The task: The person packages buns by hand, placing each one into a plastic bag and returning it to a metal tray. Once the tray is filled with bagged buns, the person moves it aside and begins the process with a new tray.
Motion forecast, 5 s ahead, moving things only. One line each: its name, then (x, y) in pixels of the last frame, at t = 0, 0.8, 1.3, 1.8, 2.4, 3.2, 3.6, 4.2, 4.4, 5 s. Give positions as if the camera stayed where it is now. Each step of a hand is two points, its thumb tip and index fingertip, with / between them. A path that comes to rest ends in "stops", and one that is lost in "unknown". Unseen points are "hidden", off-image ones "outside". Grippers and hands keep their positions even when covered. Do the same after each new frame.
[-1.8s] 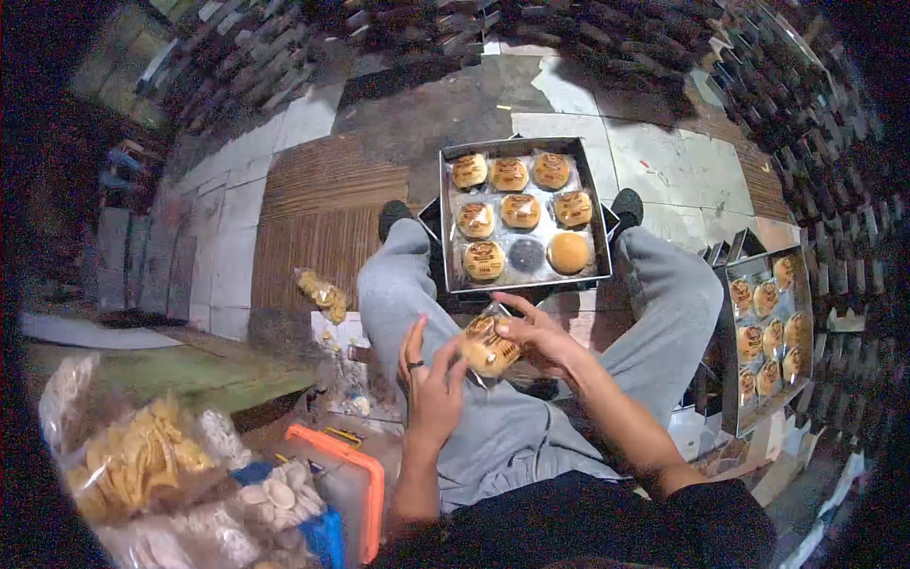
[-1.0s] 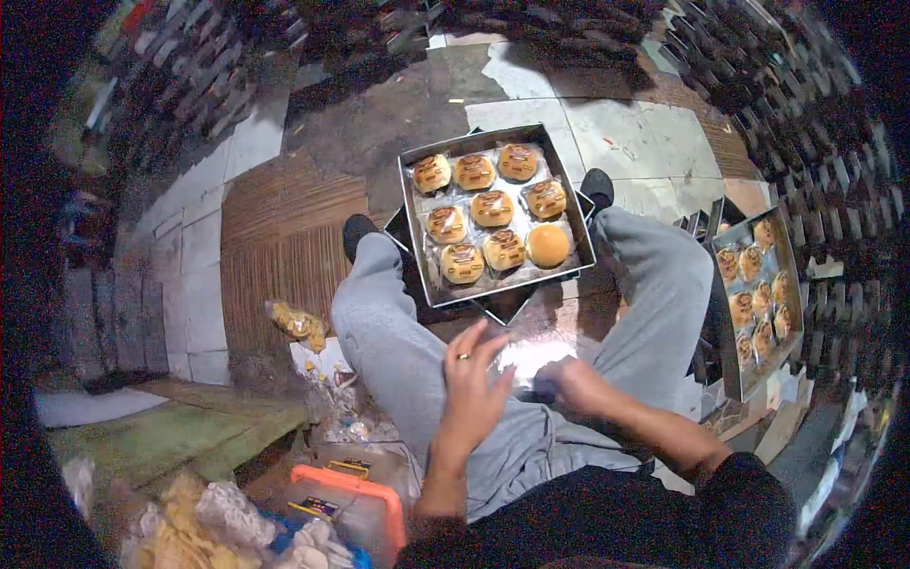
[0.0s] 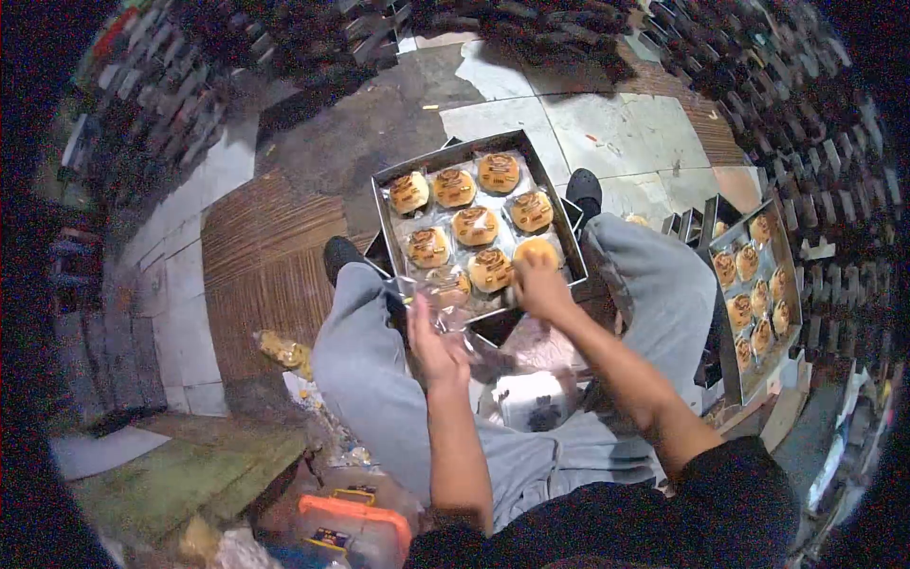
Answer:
square metal baking tray: (476, 230) (476, 230) (476, 230) (476, 230) (476, 230) (476, 230) (476, 230) (476, 229) (474, 232) (774, 224)
bun in printed plastic bag: (489, 270) (489, 270) (489, 270) (489, 270) (489, 270) (489, 270) (489, 270) (489, 270) (469, 271) (763, 232)
round golden bun: (536, 256) (513, 373) (446, 303) (414, 319) (433, 440) (425, 412) (524, 287) (540, 250) (530, 261) (782, 313)
clear printed plastic bag: (438, 302) (416, 322) (438, 317) (412, 335) (433, 461) (427, 419) (528, 289) (541, 249) (531, 262) (783, 314)
left hand: (414, 302)/(424, 292) (385, 324)/(389, 294) (452, 327)/(448, 300) (380, 344)/(410, 306) (387, 454)/(386, 449) (421, 457)/(416, 449) (457, 331)/(445, 307) (502, 282)/(475, 274) (480, 291)/(452, 275) (398, 453)/(391, 440)
right hand: (514, 280)/(518, 267) (541, 415)/(527, 360) (478, 371)/(450, 326) (520, 438)/(509, 427) (471, 461)/(466, 454) (451, 391)/(448, 395) (551, 279)/(551, 241) (564, 263)/(564, 266) (562, 281)/(560, 284) (764, 366)/(762, 369)

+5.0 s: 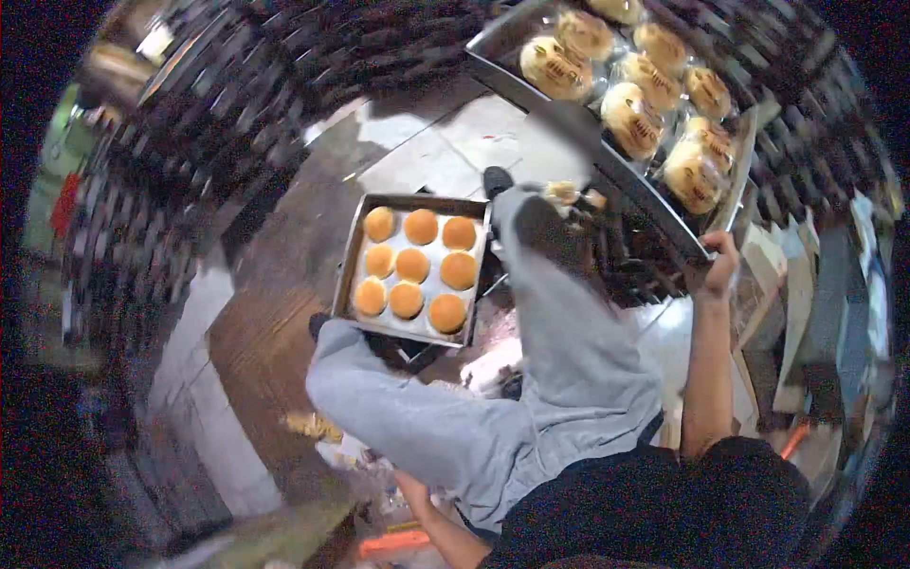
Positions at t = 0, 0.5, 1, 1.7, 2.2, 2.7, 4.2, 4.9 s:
square metal baking tray: (633, 107) (693, 172) (684, 171) stops
bun in printed plastic bag: (633, 121) (664, 171) (665, 168) (665, 168) hidden hidden hidden hidden
round golden bun: (695, 178) (682, 220) (681, 217) (681, 217) (681, 217) hidden hidden hidden
clear printed plastic bag: (695, 178) (682, 220) (681, 217) (681, 217) (681, 217) hidden hidden hidden
round golden bun: (446, 313) (446, 313) (446, 313) (446, 313) (446, 313) (440, 315) (360, 337) (373, 326)
clear printed plastic bag: hidden hidden (482, 373) (455, 365) (344, 333) (345, 340) (379, 324) (383, 324)
left hand: (407, 465)/(400, 458) (405, 359)/(393, 344) (492, 387)/(483, 382) (445, 355)/(442, 332) (316, 326)/(317, 322) (281, 354)/(284, 338) (318, 355)/(325, 333) (341, 343)/(360, 313)
right hand: (707, 238)/(707, 242) (668, 243)/(706, 250) (639, 261)/(642, 254) (482, 376)/(459, 351) (402, 373)/(373, 349) (433, 324)/(439, 306) (379, 352)/(337, 341) (429, 387)/(408, 380)

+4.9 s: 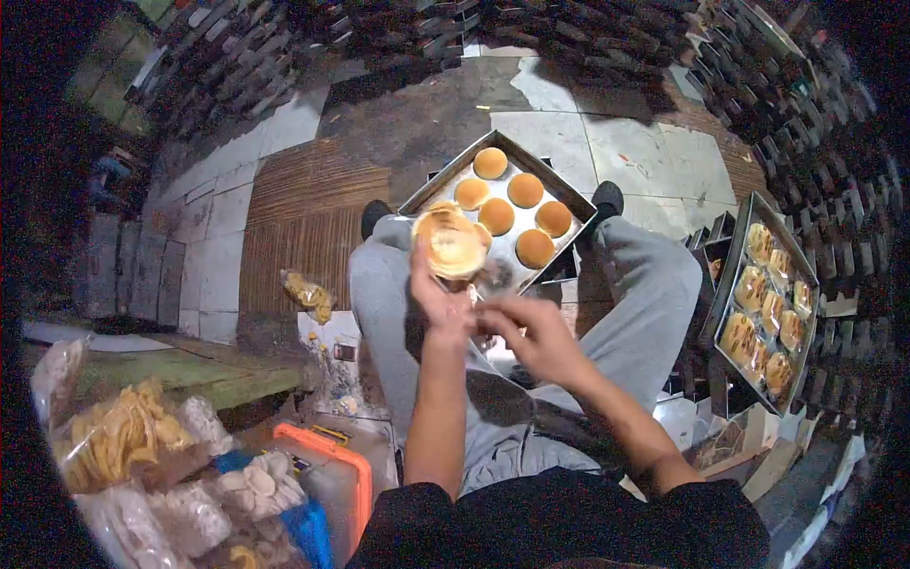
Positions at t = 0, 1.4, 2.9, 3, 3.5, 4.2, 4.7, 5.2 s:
round golden bun: (452, 245) (417, 304) (499, 278) stops
clear printed plastic bag: (452, 249) (426, 306) (499, 278) stops
round golden bun: (525, 189) (525, 189) (525, 189) (525, 189) (525, 189) (525, 189) (523, 195) (449, 274)
clear printed plastic bag: hidden hidden (489, 349) (490, 347) (513, 317) (366, 217) (372, 198) (396, 226)
left hand: (424, 240)/(457, 226) (361, 310)/(355, 312) (363, 380)/(368, 390) (342, 339)/(344, 340) (498, 318)/(496, 308) (357, 218)/(371, 208) (355, 208)/(382, 190) (366, 227)/(400, 203)
right hand: (485, 332)/(469, 313) (439, 270)/(441, 271) (513, 363)/(510, 351) (517, 361)/(510, 343) (542, 334)/(530, 309) (465, 249)/(462, 241) (509, 198)/(527, 185) (464, 307)/(458, 245)

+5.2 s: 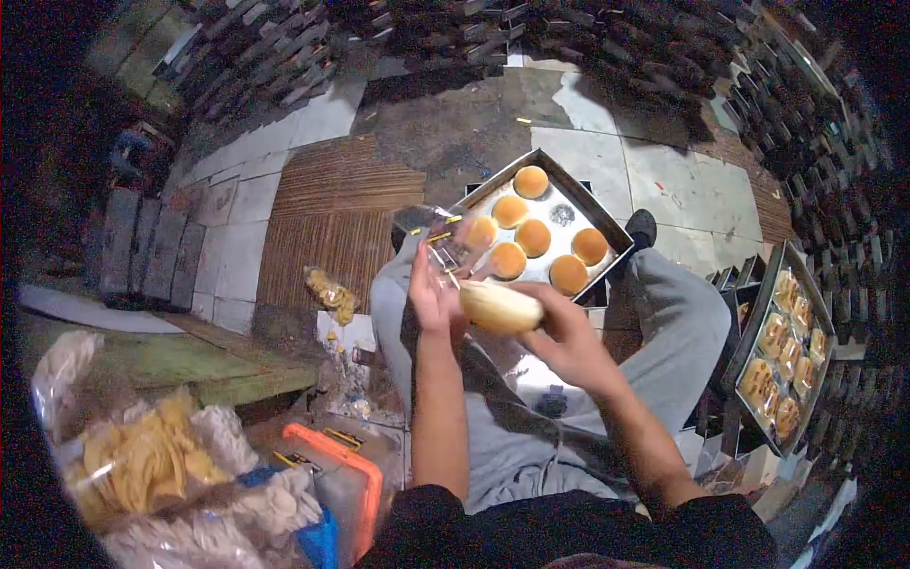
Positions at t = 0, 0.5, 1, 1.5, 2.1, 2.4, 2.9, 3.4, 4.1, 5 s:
round golden bun: (500, 307) (502, 249) (468, 253) (452, 267) (425, 309) (428, 316) (464, 331) (428, 342) (563, 213) (563, 213)
clear printed plastic bag: (446, 249) (504, 246) (474, 261) (451, 267) (427, 305) (433, 315) (468, 333) (428, 342) (563, 213) (563, 213)
clear printed plastic bag: hidden hidden hidden hidden hidden hidden hidden hidden (546, 329) (567, 326)
left hand: (414, 247)/(451, 224) (478, 277)/(498, 257) (433, 270)/(467, 243) (417, 296)/(450, 259) (367, 337)/(404, 294) (390, 333)/(381, 318) (384, 316)/(376, 321) (414, 367)/(409, 368) (535, 321)/(530, 314) (553, 342)/(567, 311)
right hand: (516, 345)/(516, 281) (500, 313)/(496, 268) (501, 358)/(500, 359) (479, 431)/(480, 422) (474, 350)/(469, 330) (449, 310)/(446, 297) (475, 283)/(480, 280) (458, 325)/(455, 337) (560, 314)/(563, 313) (552, 368)/(558, 316)

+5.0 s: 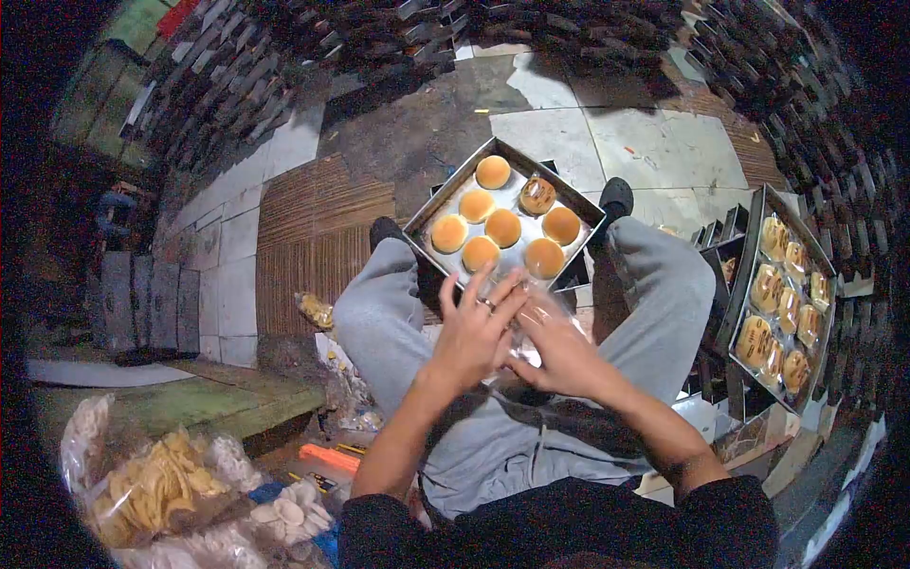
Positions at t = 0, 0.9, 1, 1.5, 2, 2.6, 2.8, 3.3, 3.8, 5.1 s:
round golden bun: (448, 233) (438, 243) (435, 244) (444, 299) (444, 254) (422, 272) (387, 293) (401, 336) (420, 333) (470, 310)
clear printed plastic bag: (526, 316) (385, 290) (391, 286) (410, 259) (455, 251) (429, 275) (393, 289) (411, 328) (433, 329) (472, 310)
left hand: (515, 334)/(522, 301) (328, 255)/(350, 237) (334, 256)/(354, 236) (365, 258)/(385, 244) (423, 271)/(441, 249) (379, 288)/(408, 258) (342, 315)/(369, 278) (363, 357)/(351, 345) (339, 328)/(335, 331) (455, 342)/(453, 319)
right hand: (518, 361)/(515, 308) (434, 234)/(452, 228) (429, 248)/(446, 232) (467, 324)/(459, 279) (457, 311)/(437, 272) (445, 339)/(447, 334) (476, 459)/(473, 459) (417, 326)/(412, 315) (409, 281)/(414, 281) (482, 282)/(467, 289)

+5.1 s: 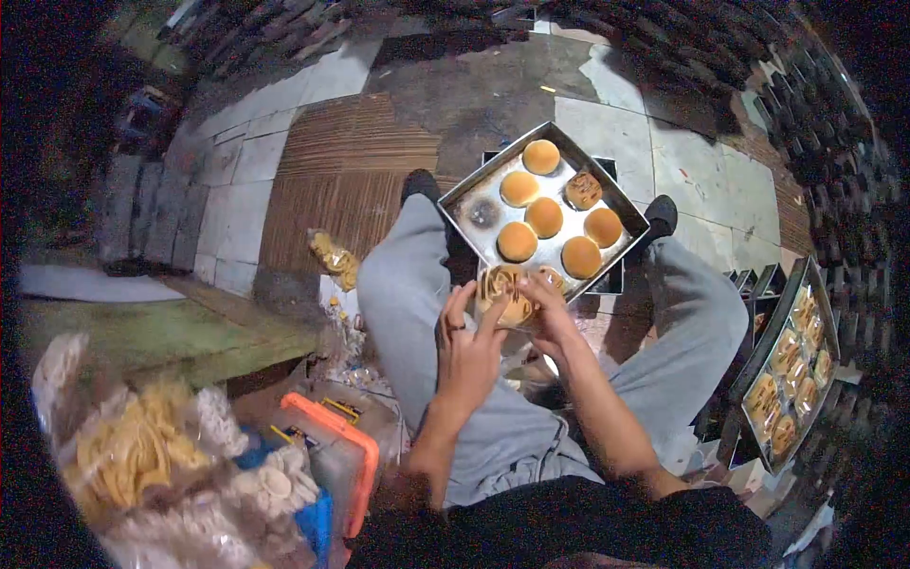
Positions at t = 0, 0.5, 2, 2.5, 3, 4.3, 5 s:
round golden bun: (505, 293) (492, 210) stops
clear printed plastic bag: (505, 293) (492, 210) stops
round golden bun: (540, 156) (540, 156) (542, 164) (559, 233) (489, 243) (451, 303) (440, 318)
clear printed plastic bag: hidden (538, 353) (426, 207) (438, 217) (480, 239) (445, 309) (440, 320)
left hand: (499, 332)/(505, 306) (540, 375)/(541, 366) (412, 199)/(421, 196) (397, 212)/(426, 197) (437, 241)/(470, 223) (398, 318)/(400, 300) (417, 350)/(415, 351)
right hand: (535, 271)/(513, 272) (554, 299)/(555, 282) (546, 146)/(562, 149) (585, 240)/(556, 224) (505, 305)/(488, 257) (499, 296)/(503, 288) (468, 305)/(462, 316)

